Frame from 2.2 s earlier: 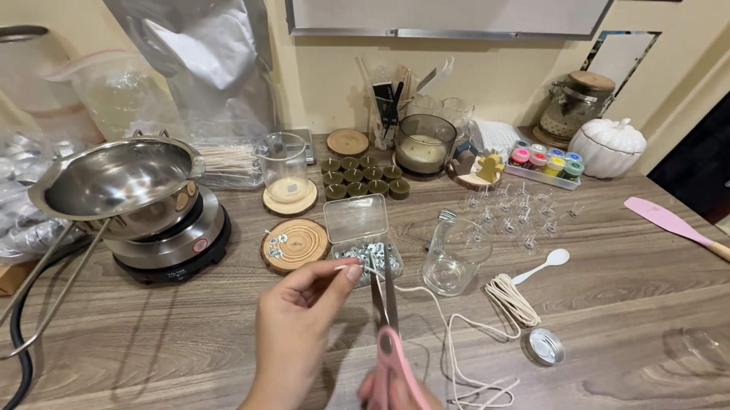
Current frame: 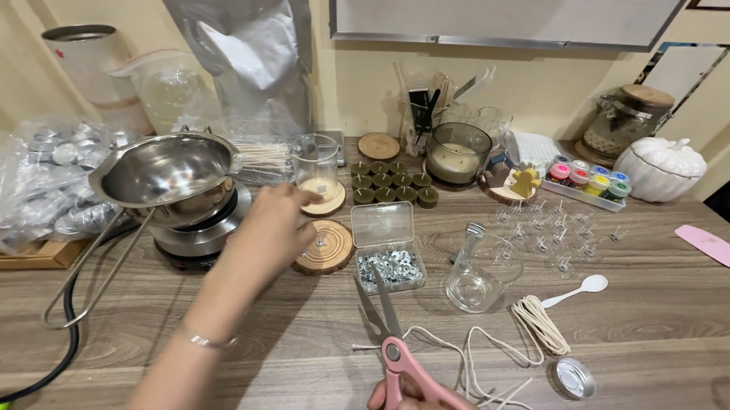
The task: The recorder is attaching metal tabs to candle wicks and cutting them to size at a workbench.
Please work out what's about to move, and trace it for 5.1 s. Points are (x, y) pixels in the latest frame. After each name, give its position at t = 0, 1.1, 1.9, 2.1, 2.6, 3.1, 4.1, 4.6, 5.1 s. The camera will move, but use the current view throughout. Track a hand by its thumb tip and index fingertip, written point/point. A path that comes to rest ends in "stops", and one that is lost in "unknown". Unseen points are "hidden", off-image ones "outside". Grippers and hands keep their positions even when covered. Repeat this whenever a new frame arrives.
pink-handled scissors: (395, 353) (315, 366) stops
long white wick cord: (485, 335) (485, 335) (540, 332) (533, 330) (524, 329) (521, 330) (527, 327) stops
metal tab for a second short wick: hidden hidden (387, 248) (375, 252) (386, 259) (391, 264) stops
left hand: (309, 230)/(314, 200) (383, 267)/(383, 262) (366, 242)/(375, 244) (361, 249)/(366, 251) (377, 264)/(382, 259) (379, 272)/(383, 260) (385, 273)/(383, 248) (384, 276)/(383, 253) (388, 278)/(385, 255)
right hand: (394, 400)/(375, 388) (413, 328)/(416, 313) (412, 265)/(407, 257) (395, 267)/(388, 257) (397, 270)/(398, 256) (403, 273)/(402, 260) (402, 271)/(396, 261) (407, 272)/(404, 259) (400, 269)/(402, 263)

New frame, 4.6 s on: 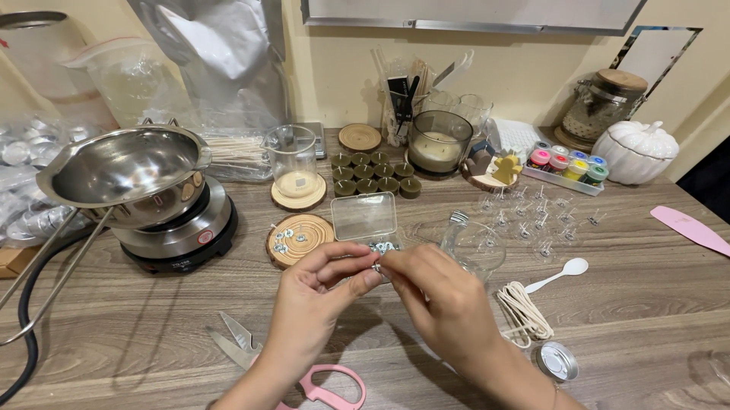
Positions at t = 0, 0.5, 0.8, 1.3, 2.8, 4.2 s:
left hand: (367, 276)/(366, 251) (371, 279)/(369, 254) (367, 276)/(366, 251) (366, 274)/(367, 249) (372, 279)/(378, 260) (371, 280)/(378, 264)
right hand: (391, 272)/(388, 258) (384, 268)/(386, 262) (385, 270)/(376, 268) (392, 269)/(392, 252) (390, 275)/(384, 265) (389, 282)/(389, 268)

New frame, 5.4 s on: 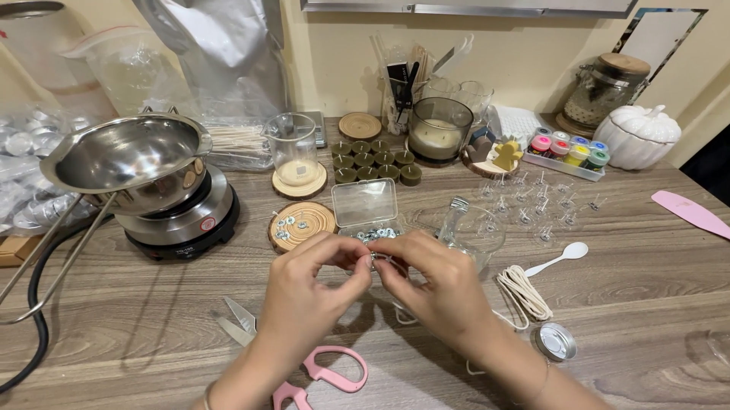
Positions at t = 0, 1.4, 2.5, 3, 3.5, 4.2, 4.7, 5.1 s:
long white wick cord: (516, 310) (504, 322) (509, 316) (507, 317) (509, 315) (522, 301) (559, 300) (546, 306)
short wick with metal tab: (302, 223) (302, 223) (358, 233) (357, 231) (357, 230) (311, 214) (329, 217) hidden
metal tab for a second short wick: (372, 260) (372, 254) (379, 227) (376, 231) (374, 230) (375, 226) (411, 226) (399, 235)
left hand: (364, 264)/(364, 254) (268, 224)/(263, 214) (356, 243)/(366, 234) (356, 243)/(364, 235) (357, 242)/(365, 235) (302, 221)/(297, 210) (319, 223)/(311, 213) (372, 255)/(371, 217)
right hand: (379, 265)/(374, 242) (372, 261)/(373, 251) (391, 236)/(387, 228) (386, 239)/(384, 232) (384, 240)/(380, 234) (383, 236)/(381, 231) (422, 237)/(416, 232) (411, 244)/(405, 239)

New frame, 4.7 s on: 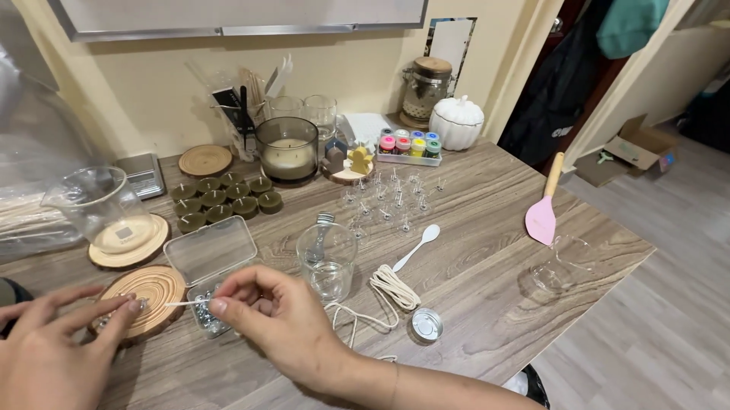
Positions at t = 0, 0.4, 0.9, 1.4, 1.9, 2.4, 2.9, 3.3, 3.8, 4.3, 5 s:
pink spatula with wooden handle: (546, 199) (546, 199) (546, 199) (519, 209) (449, 174) (412, 185) (427, 182) (426, 179) (433, 165) (396, 133) (363, 140)
long white wick cord: (371, 319) (364, 328) (336, 333) (322, 333) (322, 320) (313, 314) (315, 314) (312, 315) (313, 318) (321, 311) (306, 296)
metal tab for a second short wick: (203, 302) (192, 317) (159, 342) (133, 335) (150, 327) (146, 315) (153, 316) (152, 317) (153, 323) (151, 314) (147, 295)
left hand: (129, 315)/(114, 308) (184, 341)/(175, 297) (157, 346)/(156, 327) (90, 331)/(88, 317) (136, 335)/(142, 315) (135, 323)/(135, 304) (141, 318)/(139, 306) (140, 320)/(139, 308) (141, 324)/(141, 307) (143, 317)/(142, 302) (141, 298)/(132, 280)
right hand: (217, 310)/(216, 304) (208, 322)/(205, 316) (425, 263)/(418, 214) (530, 203)/(514, 196) (462, 179)/(457, 170) (423, 194)/(419, 185) (436, 189)/(428, 187) (434, 187)/(431, 176) (421, 167)/(430, 166) (397, 144)/(394, 133) (386, 112)/(390, 96)

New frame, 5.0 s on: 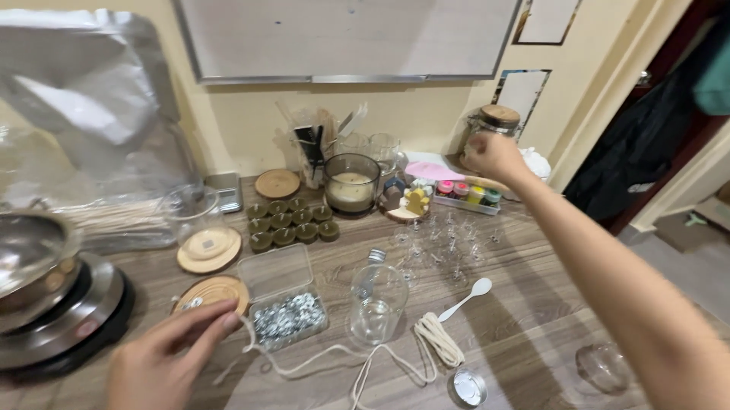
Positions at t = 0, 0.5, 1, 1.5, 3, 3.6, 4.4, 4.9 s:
long white wick cord: (381, 347) (377, 342) (353, 363) (387, 377) (354, 383) (353, 391) (353, 391) (362, 396)
metal tab for a second short wick: (237, 315) (238, 295) (198, 311) (173, 322) (200, 348) (188, 344) (179, 350) hidden
left hand: (232, 318)/(227, 299) (233, 304)/(239, 282) (196, 323)/(206, 293) (174, 333)/(189, 304) (208, 354)/(218, 339) (198, 350)/(211, 335) (171, 337)/(173, 327) (158, 342)/(150, 313)
right hand: (468, 159)/(473, 143) outside outside outside outside outside outside outside/(225, 409)

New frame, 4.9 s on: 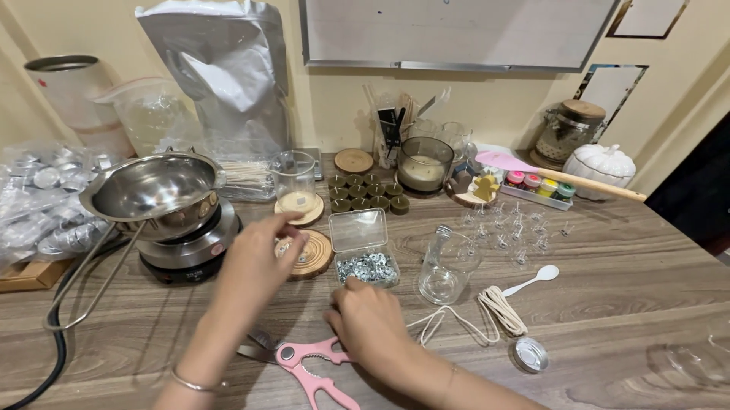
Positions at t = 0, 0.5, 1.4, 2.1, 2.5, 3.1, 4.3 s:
long white wick cord: (454, 313) (441, 327) (495, 315) stops
small round metal wick tab: hidden hidden (349, 251) (360, 252) (371, 258) (371, 260) (375, 265)
left hand: (304, 237)/(297, 217) (339, 251)/(336, 252) (350, 253)/(350, 255) (357, 255)/(359, 256) (363, 262)/(365, 261) (363, 265)/(365, 260) (367, 270)/(370, 260)
right hand: (329, 315)/(340, 304) (403, 242)/(386, 235) (382, 267)/(380, 259) (383, 261)/(381, 259) (378, 262)/(384, 257) (377, 266)/(382, 260) (381, 261)/(373, 265)

